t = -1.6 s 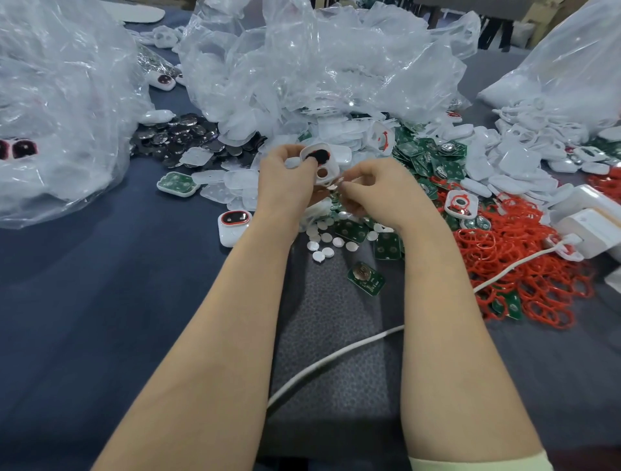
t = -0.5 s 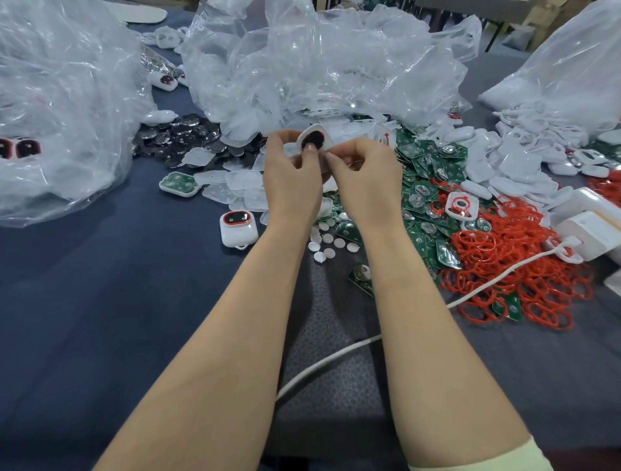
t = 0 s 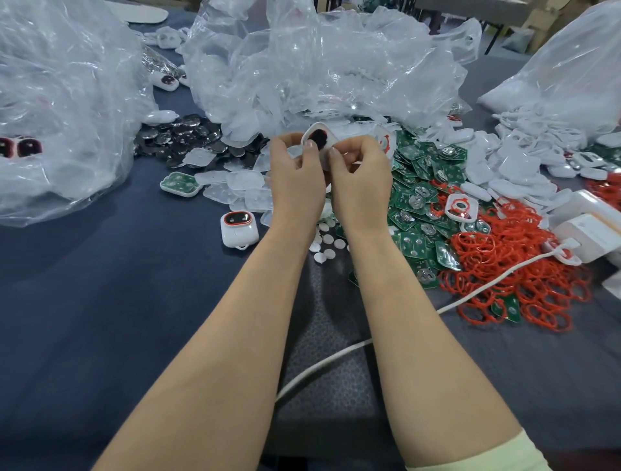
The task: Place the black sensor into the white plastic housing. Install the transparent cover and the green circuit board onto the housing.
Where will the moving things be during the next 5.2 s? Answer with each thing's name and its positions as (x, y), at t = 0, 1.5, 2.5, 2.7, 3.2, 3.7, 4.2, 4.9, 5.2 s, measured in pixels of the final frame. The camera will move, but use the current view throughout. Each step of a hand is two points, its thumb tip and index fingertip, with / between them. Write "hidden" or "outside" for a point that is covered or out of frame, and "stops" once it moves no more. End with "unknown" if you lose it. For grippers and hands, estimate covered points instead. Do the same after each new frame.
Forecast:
white plastic housing with black sensor: (318, 144) (231, 125) (320, 164) (322, 164) (327, 167) (337, 180) (343, 180) (331, 167) (326, 166)
transparent plastic cover: hidden (265, 201) (354, 166) (355, 163) (358, 158) (347, 182) (346, 181) (331, 167) (326, 166)
left hand: (307, 143)/(306, 140) (237, 123)/(217, 118) (317, 165)/(314, 149) (315, 167)/(315, 148) (321, 170)/(321, 152) (322, 154)/(343, 167) (331, 155)/(347, 162) (335, 171)/(329, 152) (329, 168)/(322, 148)
right hand: (331, 152)/(332, 151) (267, 201)/(264, 185) (358, 155)/(362, 154) (359, 154)/(361, 153) (368, 158)/(369, 146) (349, 165)/(347, 159) (341, 158)/(337, 154) (343, 157)/(337, 157) (404, 192)/(417, 186)

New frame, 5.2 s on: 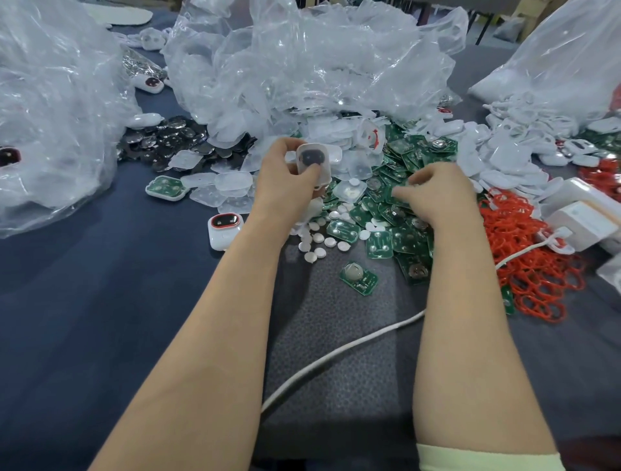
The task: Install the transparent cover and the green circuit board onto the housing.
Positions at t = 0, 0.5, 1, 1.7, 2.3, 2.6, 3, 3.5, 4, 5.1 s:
white plastic housing with black sensor: (313, 163) (315, 163) (316, 162) (295, 160) (307, 166) (308, 165) (312, 164) (325, 177) (325, 177) (279, 150)
transparent plastic cover: (313, 163) (315, 164) (316, 163) (295, 160) (308, 167) (309, 166) (313, 165) hidden hidden hidden
green circuit board: hidden (356, 141) (341, 148) hidden hidden hidden hidden hidden hidden hidden
green circuit board: (342, 231) (342, 231) (342, 231) (342, 230) (353, 144) (340, 146) (343, 149) (329, 171) (325, 174) (279, 148)
left hand: (316, 165)/(308, 145) (303, 153)/(311, 150) (296, 146)/(314, 147) (300, 161)/(289, 144) (297, 152)/(303, 154) (291, 150)/(304, 152) (293, 147)/(310, 148) (301, 139)/(330, 160) (302, 138)/(329, 159) (275, 144)/(270, 135)
right hand: (394, 186)/(407, 180) (362, 148)/(359, 139) (349, 153)/(343, 133) (327, 235)/(337, 225) (358, 136)/(354, 130) (347, 156)/(349, 140) (351, 153)/(341, 137) (338, 156)/(326, 151) (330, 157)/(319, 152) (321, 160)/(319, 148)

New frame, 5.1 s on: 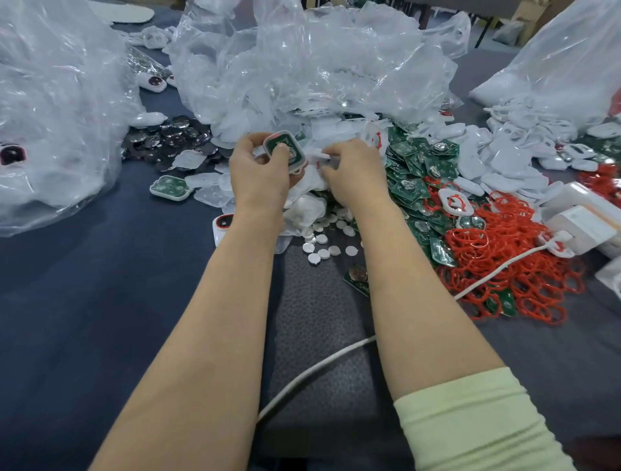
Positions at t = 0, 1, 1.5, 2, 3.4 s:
white plastic housing with black sensor: (284, 151) (313, 158) (317, 158) (322, 166) (325, 148)
green circuit board: (284, 150) (313, 155) hidden hidden hidden
white plastic back cover: (318, 154) (338, 144) (318, 153) (324, 165) (333, 140)
left hand: (281, 145)/(276, 137) (297, 146)/(308, 141) (320, 158)/(313, 142) (322, 167)/(327, 143) (324, 161)/(333, 136)
right hand: (325, 161)/(323, 150) (346, 145)/(347, 138) (327, 157)/(326, 148) (330, 151)/(327, 148) (318, 135)/(315, 157)

